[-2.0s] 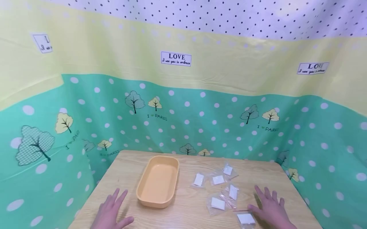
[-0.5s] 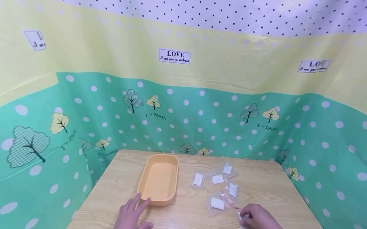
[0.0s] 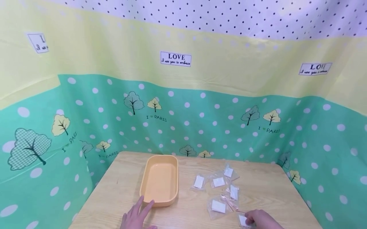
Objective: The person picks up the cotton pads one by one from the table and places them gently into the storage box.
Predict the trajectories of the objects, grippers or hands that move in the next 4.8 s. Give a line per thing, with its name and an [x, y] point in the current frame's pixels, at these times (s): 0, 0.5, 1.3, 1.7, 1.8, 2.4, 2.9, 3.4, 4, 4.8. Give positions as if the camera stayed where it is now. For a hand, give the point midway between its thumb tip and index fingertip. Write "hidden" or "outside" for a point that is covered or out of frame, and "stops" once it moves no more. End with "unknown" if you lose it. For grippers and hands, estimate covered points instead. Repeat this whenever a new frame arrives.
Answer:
bagged white cotton pad: [244, 220] [242, 219] [236, 202] [232, 202] [231, 201] [227, 202] [223, 203] [215, 203] [204, 195] [183, 176]
left hand: [154, 217] [157, 223] [158, 225] [158, 225] [158, 225] [158, 226] [158, 226] [158, 225] [156, 219] [155, 220]
right hand: outside [244, 225] [237, 205] [234, 206] [233, 206] [229, 207] [224, 207] [216, 206] [203, 197] [183, 180]

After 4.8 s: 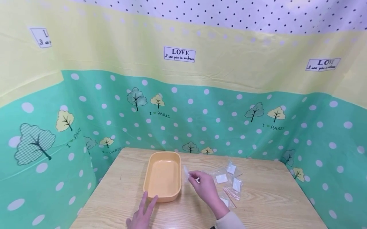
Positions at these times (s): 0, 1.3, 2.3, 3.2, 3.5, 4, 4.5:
bagged white cotton pad: [186, 173] [169, 190] stops
bagged white cotton pad: [225, 202] hidden [218, 204] [216, 193] [204, 173] [184, 171] [172, 181]
right hand: [186, 177] [199, 190] [216, 201] [211, 189] [201, 169] [179, 166] [168, 175]

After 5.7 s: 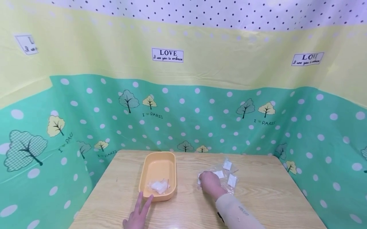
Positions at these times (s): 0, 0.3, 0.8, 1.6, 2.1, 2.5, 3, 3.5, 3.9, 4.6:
bagged white cotton pad: [200, 178] [201, 179] [178, 165] [164, 170] [159, 176] stops
bagged white cotton pad: [232, 181] [232, 181] [232, 181] [232, 181] [232, 181] [232, 181] [232, 181] hidden hidden [223, 183]
right hand: [200, 186] [199, 183] [175, 169] [163, 177] [163, 183] [163, 186] [182, 178] [217, 174] [220, 180] [221, 184]

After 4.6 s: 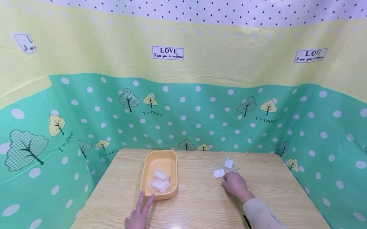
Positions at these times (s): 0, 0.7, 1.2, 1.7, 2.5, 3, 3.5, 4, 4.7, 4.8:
bagged white cotton pad: [225, 181] [225, 181] [224, 182] [221, 180] [206, 175] [200, 174] [192, 165] [182, 166] [168, 172] [168, 172]
right hand: [222, 183] [223, 183] [225, 183] [219, 180] [201, 178] [194, 178] [189, 175] [178, 177] [166, 188] [167, 190]

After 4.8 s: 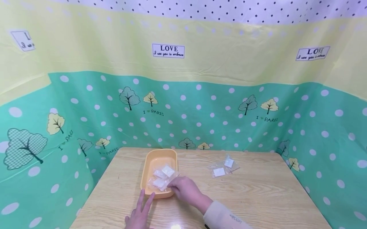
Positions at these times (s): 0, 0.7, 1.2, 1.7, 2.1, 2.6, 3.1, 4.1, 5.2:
right hand: [167, 189] [165, 194] [175, 186] [213, 172] [217, 175] [217, 176] [217, 176] [213, 172] [210, 176]

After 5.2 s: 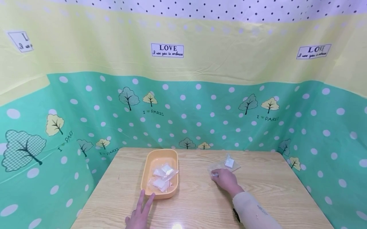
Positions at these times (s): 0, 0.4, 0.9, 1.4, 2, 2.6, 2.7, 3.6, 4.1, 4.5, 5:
bagged white cotton pad: [215, 171] [216, 168] [217, 169] [217, 168] [216, 163] [207, 161] [202, 161] [165, 176] stops
right hand: [210, 176] [210, 178] [212, 177] [213, 176] [210, 172] [202, 173] [197, 173] [160, 189] [160, 187] [181, 176] [227, 167]

